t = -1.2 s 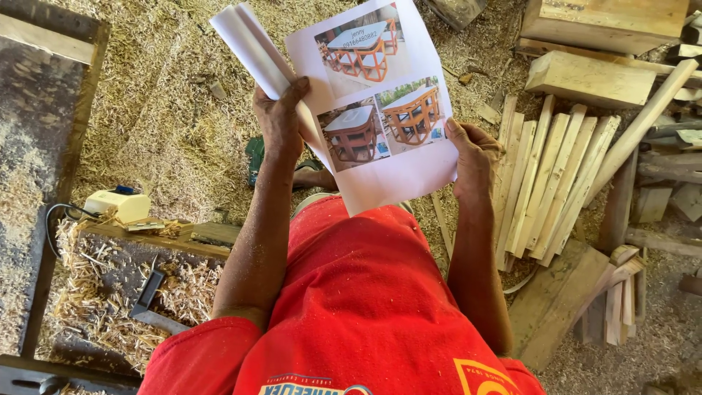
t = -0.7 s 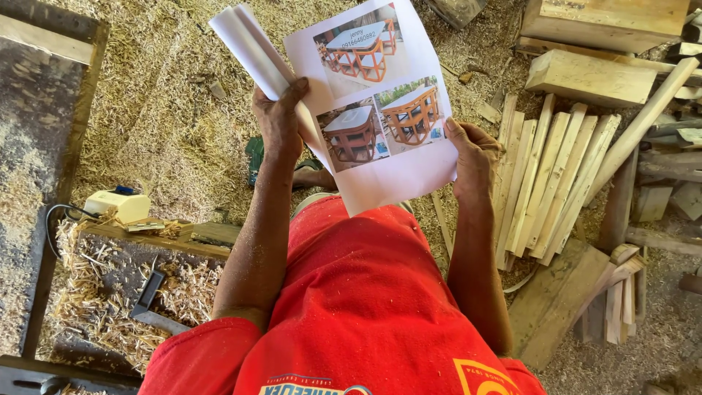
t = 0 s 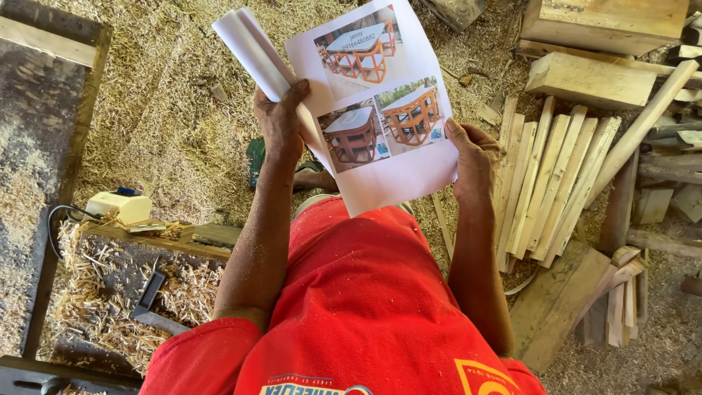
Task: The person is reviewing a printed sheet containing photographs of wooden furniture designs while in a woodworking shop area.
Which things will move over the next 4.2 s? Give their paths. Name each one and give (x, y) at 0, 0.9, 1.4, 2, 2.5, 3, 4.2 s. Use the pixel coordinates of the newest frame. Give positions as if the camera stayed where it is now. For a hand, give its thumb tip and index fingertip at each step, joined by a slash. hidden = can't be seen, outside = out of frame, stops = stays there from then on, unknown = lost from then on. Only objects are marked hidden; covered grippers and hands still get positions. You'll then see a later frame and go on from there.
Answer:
left hand: (305, 87)/(294, 80) (305, 87)/(293, 80) (305, 88)/(294, 81) (305, 89)/(293, 81) (306, 89)/(294, 83) (305, 89)/(293, 82) (320, 91)/(306, 81)
right hand: (449, 125)/(451, 127) (451, 125)/(450, 128) (451, 126)/(451, 130) (451, 127)/(450, 130) (451, 127)/(450, 129) (449, 128)/(450, 129) (414, 138)/(423, 125)

